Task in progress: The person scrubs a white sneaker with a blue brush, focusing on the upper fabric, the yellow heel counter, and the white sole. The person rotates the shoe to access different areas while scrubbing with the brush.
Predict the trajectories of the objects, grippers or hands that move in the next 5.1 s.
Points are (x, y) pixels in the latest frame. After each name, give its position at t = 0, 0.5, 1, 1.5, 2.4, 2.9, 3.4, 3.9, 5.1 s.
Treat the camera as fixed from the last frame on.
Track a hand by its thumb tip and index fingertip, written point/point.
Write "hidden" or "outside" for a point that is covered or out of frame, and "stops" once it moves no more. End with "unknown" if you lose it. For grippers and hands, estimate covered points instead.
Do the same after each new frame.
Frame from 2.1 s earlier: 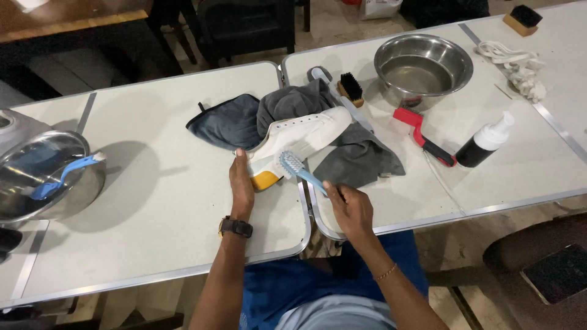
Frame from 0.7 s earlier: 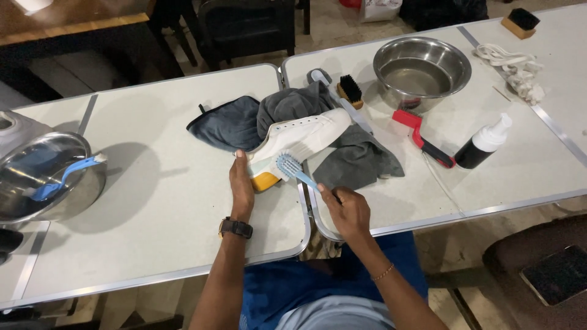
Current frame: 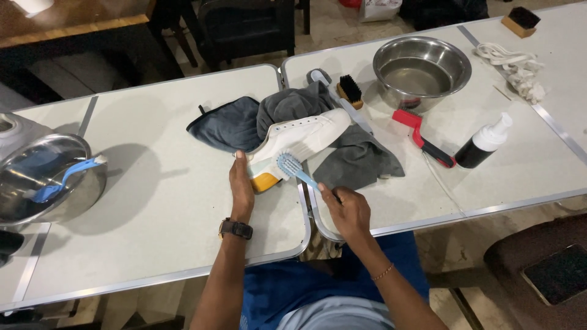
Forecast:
light blue scrub brush: (305, 178) (306, 180) (300, 182) (304, 161) (297, 174) (297, 176) (300, 179) (307, 172) (305, 178)
right hand: (323, 189)/(331, 208) (324, 190)/(330, 209) (318, 193)/(329, 211) (319, 169)/(336, 191) (314, 180)/(329, 204) (315, 184)/(326, 204) (317, 186)/(324, 207) (323, 181)/(330, 203) (322, 186)/(328, 205)

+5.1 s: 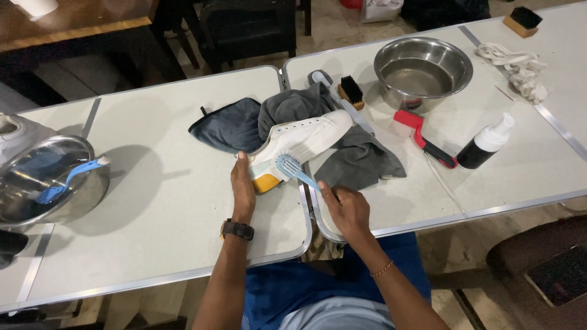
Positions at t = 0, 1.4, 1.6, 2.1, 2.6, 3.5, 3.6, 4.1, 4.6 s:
light blue scrub brush: (306, 179) (310, 173) (311, 175) (310, 175) (310, 176) (310, 177) (310, 177) (305, 175) (295, 164)
right hand: (323, 187)/(329, 206) (325, 182)/(334, 203) (327, 184)/(335, 207) (326, 185)/(333, 206) (327, 185)/(337, 207) (326, 186)/(335, 207) (326, 185)/(334, 206) (321, 186)/(334, 207) (310, 169)/(331, 189)

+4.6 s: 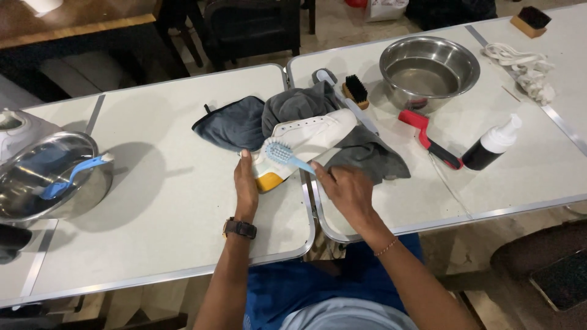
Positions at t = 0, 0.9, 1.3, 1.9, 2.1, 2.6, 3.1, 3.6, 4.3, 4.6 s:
white sneaker with yellow heel: (300, 144) (301, 144) (302, 148) (304, 151) (307, 158) (309, 163) (309, 163) (309, 163) (317, 169) (316, 169)
light blue scrub brush: (299, 163) (289, 157) (341, 144) (357, 149) (360, 151) (370, 150) (369, 154) (371, 157) (364, 162) (361, 162)
left hand: (244, 148)/(255, 150) (245, 147)/(257, 150) (244, 151)/(254, 153) (245, 150)/(253, 151) (252, 157)/(256, 157) (282, 170)/(257, 167) (278, 165)/(261, 170) (282, 172)/(263, 171) (295, 201)/(270, 174) (296, 202)/(270, 176)
right hand: (314, 168)/(334, 188) (305, 158)/(334, 172) (353, 148)/(378, 170) (374, 151)/(388, 179) (376, 153)/(391, 183) (385, 155)/(401, 186) (378, 166)/(393, 187) (380, 180)/(376, 165) (376, 179)/(375, 192) (373, 178)/(376, 201)

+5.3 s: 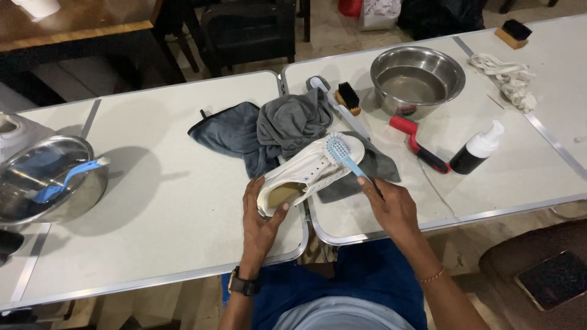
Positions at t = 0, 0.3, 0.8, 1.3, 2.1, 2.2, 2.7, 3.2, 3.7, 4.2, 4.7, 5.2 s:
left hand: (289, 204)/(263, 179) (289, 205)/(263, 179) (288, 204)/(263, 180) (289, 207)/(264, 180) (272, 199)/(246, 184) (269, 199)/(242, 186) (276, 199)/(242, 184) stops
right hand: (361, 179)/(370, 203) (363, 178)/(370, 202) (363, 181)/(369, 205) (357, 179)/(364, 202) (366, 190)/(363, 173) (368, 194)/(365, 172) (365, 195)/(364, 176) (367, 194)/(361, 170) (365, 197)/(361, 173) (365, 199)/(361, 175) stops

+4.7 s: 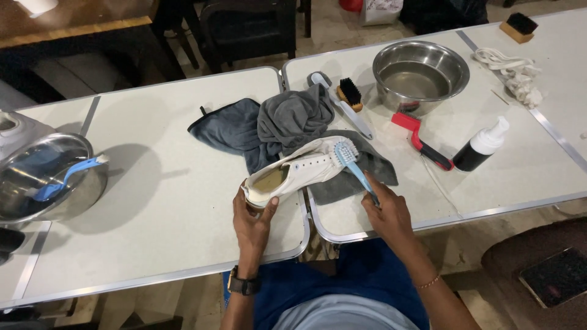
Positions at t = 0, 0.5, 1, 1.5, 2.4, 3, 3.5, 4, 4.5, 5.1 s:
light blue scrub brush: (357, 171) (355, 169) (354, 169) (353, 170) (346, 172) (340, 178) (343, 178) (331, 184) (344, 175) (330, 185)
right hand: (368, 196)/(363, 172) (365, 195)/(366, 175) (365, 195)/(365, 176) (364, 195)/(365, 178) (353, 190)/(354, 179) (350, 199)/(351, 186) (351, 197)/(351, 187) (341, 203)/(340, 191) (353, 193)/(352, 185) (340, 204)/(340, 195)

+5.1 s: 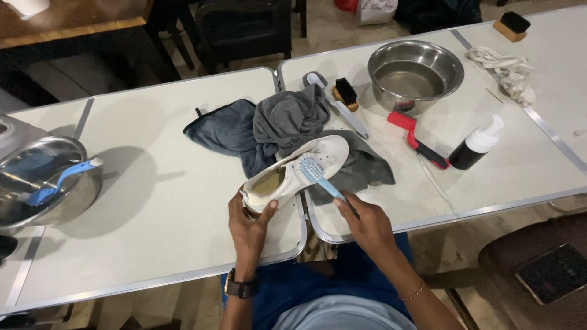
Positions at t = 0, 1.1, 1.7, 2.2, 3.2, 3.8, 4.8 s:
left hand: (277, 202)/(243, 188) (286, 201)/(252, 187) (285, 203)/(255, 193) (283, 203)/(255, 193) (284, 202)/(255, 191) (284, 203)/(256, 191) (279, 199)/(257, 197)

